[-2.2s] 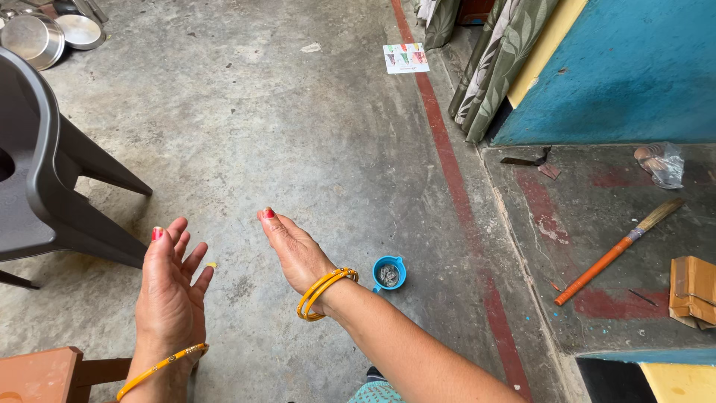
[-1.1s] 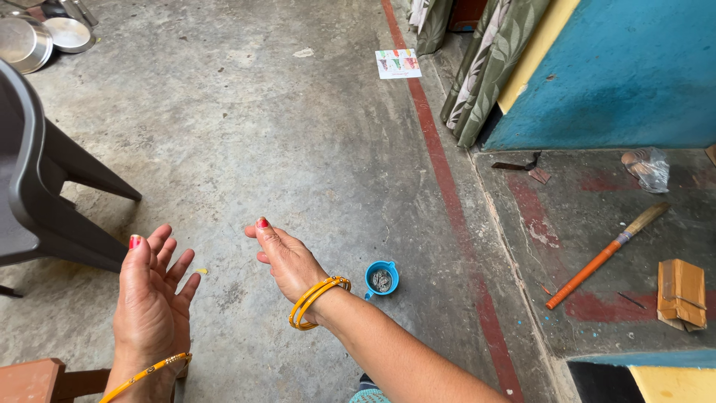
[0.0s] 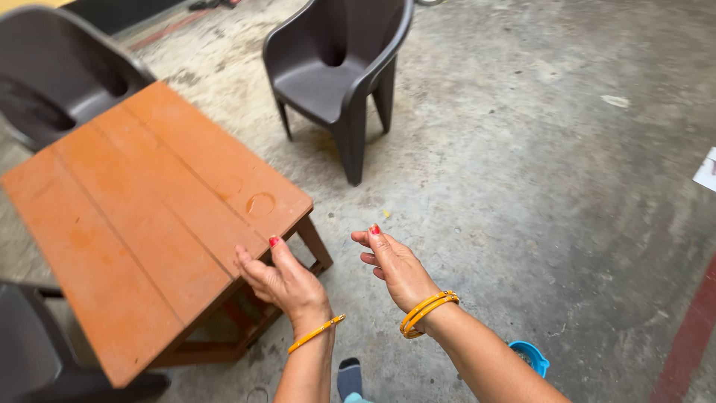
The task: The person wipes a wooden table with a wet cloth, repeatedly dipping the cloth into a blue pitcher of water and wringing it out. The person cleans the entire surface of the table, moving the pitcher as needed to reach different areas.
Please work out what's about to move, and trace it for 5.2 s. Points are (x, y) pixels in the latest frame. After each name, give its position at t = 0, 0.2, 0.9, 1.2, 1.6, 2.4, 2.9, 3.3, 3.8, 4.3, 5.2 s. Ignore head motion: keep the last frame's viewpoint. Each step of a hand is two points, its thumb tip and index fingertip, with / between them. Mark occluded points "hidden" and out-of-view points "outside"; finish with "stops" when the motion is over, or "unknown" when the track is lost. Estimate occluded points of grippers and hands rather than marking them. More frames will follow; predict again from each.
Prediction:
blue plastic pitcher: (528, 359) (528, 359) (528, 359) (528, 359) (528, 359) (528, 359) outside outside (580, 396) (539, 287) (237, 234)
grey wet cloth: (522, 359) (522, 359) (522, 359) (537, 368) (549, 375) (568, 387) (555, 384) outside (485, 385) (471, 285) (246, 230)
left hand: (275, 243)/(239, 249) (274, 244)/(242, 246) (421, 215)/(396, 192) (596, 237)/(566, 201) (661, 361)/(668, 319) (556, 393)/(560, 351) (539, 383)/(536, 358) (541, 398)/(540, 371) (491, 373)/(492, 345) (461, 273)/(459, 248) (214, 246)/(212, 229)
right hand: (375, 230)/(354, 237) (368, 238)/(347, 246) (511, 253)/(481, 252) (631, 293)/(610, 292) (617, 372)/(633, 367) outside/(589, 392) outside/(585, 389) (534, 394)/(549, 387) (506, 360)/(496, 361) (476, 252)/(468, 261) (215, 241)/(240, 214)

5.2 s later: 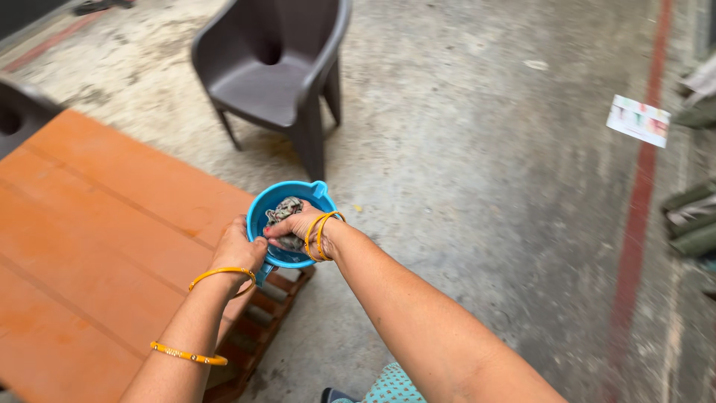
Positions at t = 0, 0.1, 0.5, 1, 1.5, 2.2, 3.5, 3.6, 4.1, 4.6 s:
blue plastic pitcher: (292, 224) (261, 238) (195, 258) (189, 231) (180, 236) (189, 246) (185, 251) (187, 251) (187, 269) (186, 308)
grey wet cloth: (286, 223) (254, 232) (196, 254) (191, 241) (182, 239) (182, 245) hidden hidden (161, 237) (226, 215)
left hand: (262, 238)/(255, 223) (232, 256)/(220, 240) (169, 279)/(160, 263) (171, 258)/(160, 251) (173, 261)/(160, 258) (181, 274)/(165, 272) (177, 280)/(166, 277) (179, 280)/(166, 277) (177, 296)/(165, 294) (184, 335)/(172, 336)
right hand: (267, 233)/(281, 208) (234, 233)/(244, 222) (177, 218)/(178, 240) (160, 245)/(169, 243) (175, 251)/(162, 245) (161, 244)/(184, 250) (143, 249)/(169, 258) (152, 249)/(173, 258) (158, 238)/(142, 233) (220, 225)/(220, 214)

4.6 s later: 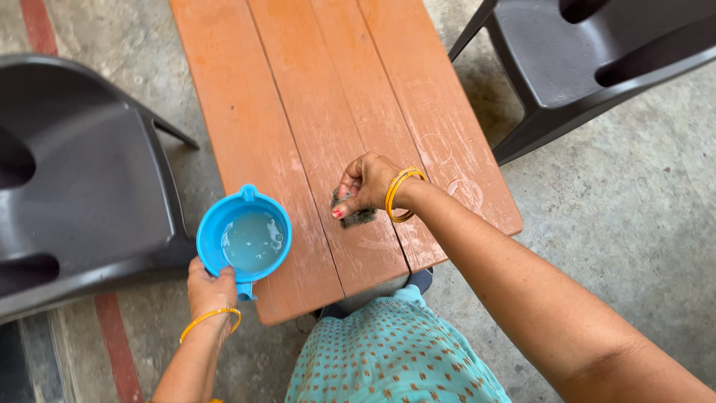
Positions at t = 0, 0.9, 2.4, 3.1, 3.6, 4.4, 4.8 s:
blue plastic pitcher: (245, 236) (261, 247) (266, 312) (270, 225) (298, 180) (326, 144) (326, 144)
grey wet cloth: (354, 206) (318, 209) (309, 278) (339, 270) (358, 252) (399, 186) (406, 201)
left hand: (229, 266)/(217, 252) (267, 294)/(246, 287) (285, 362)/(263, 365) (266, 265)/(243, 261) (285, 216)/(263, 207) (359, 270)/(330, 229) (354, 266)/(331, 224)
right hand: (340, 213)/(348, 197) (337, 223)/(301, 209) (315, 296)/(293, 294) (355, 289)/(324, 286) (368, 267)/(342, 259) (387, 207)/(386, 176) (412, 224)/(398, 198)

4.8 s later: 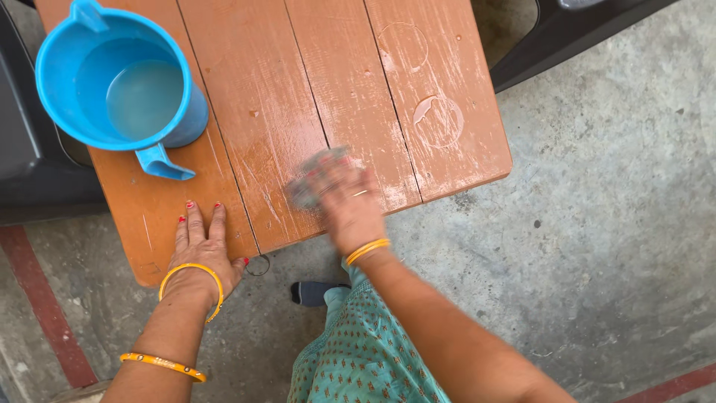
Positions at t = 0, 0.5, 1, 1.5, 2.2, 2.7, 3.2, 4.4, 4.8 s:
grey wet cloth: (322, 179) (300, 201) (317, 186) (313, 181) (286, 176) (297, 174) (315, 76) (399, 64) (394, 149)
left hand: (245, 264)/(218, 206) (248, 250)/(218, 207) (293, 240)/(226, 183) (311, 247)/(222, 178) (314, 249)/(228, 184) (315, 248)/(227, 182) (314, 252)/(226, 187) (338, 191)/(304, 97) (337, 190)/(300, 93)
right hand: (330, 211)/(309, 175) (317, 226)/(291, 194) (317, 210)/(295, 184) (318, 199)/(285, 175) (293, 199)/(266, 200) (306, 185)/(268, 181) (334, 94)/(288, 86) (401, 85)/(387, 50) (403, 180)/(381, 150)

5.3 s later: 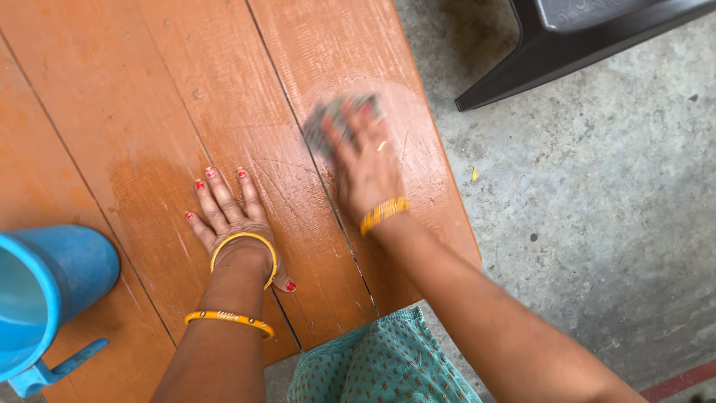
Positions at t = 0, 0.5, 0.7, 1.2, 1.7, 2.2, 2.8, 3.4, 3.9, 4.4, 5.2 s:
grey wet cloth: (341, 125) (348, 136) (412, 137) (378, 260) (450, 242) (340, 182) (338, 107) (349, 93) (307, 46) (314, 63) (335, 65)
left hand: (293, 289)/(235, 172) (295, 291)/(241, 173) (298, 289)/(242, 170) (297, 281)/(242, 165) (303, 281)/(250, 165) (303, 276)/(248, 165) (301, 278)/(253, 161) (302, 168)/(262, 40) (302, 180)/(259, 55) (306, 177)/(257, 50) (305, 184)/(260, 50)
right hand: (343, 160)/(328, 117) (358, 167)/(335, 127) (406, 165)/(408, 124) (362, 285)/(374, 246) (423, 247)/(461, 230) (324, 211)/(311, 167) (330, 136)/(313, 98) (329, 126)/(319, 85) (302, 80)/(276, 36) (299, 92)/(281, 48) (321, 88)/(319, 42)

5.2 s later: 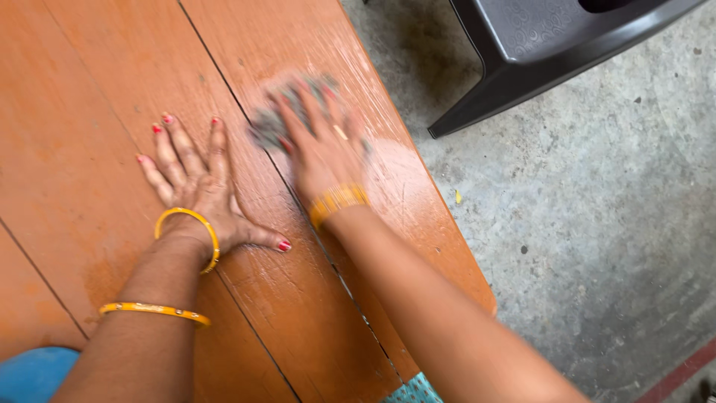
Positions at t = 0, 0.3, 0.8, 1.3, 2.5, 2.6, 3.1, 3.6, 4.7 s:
blue plastic pitcher: (34, 377) (34, 377) (34, 377) (34, 377) (34, 377) (34, 377) outside outside (196, 172)
grey wet cloth: (298, 115) (357, 119) (349, 127) (233, 78) (165, 164) (131, 237) (165, 269) (135, 248) (115, 225)
left hand: (284, 250)/(211, 113) (287, 250)/(213, 112) (287, 243)/(212, 105) (282, 244)/(220, 114) (129, 314)/(80, 221) (126, 317)/(87, 232) outside/(75, 345) outside (8, 206)/(49, 196)
right hand: (286, 141)/(276, 94) (330, 124)/(364, 78) (318, 148)/(347, 95) (230, 112)/(201, 59) (160, 207)/(120, 150) (136, 276)/(89, 232) (163, 297)/(135, 254) (130, 288)/(94, 240) (88, 293)/(64, 268)

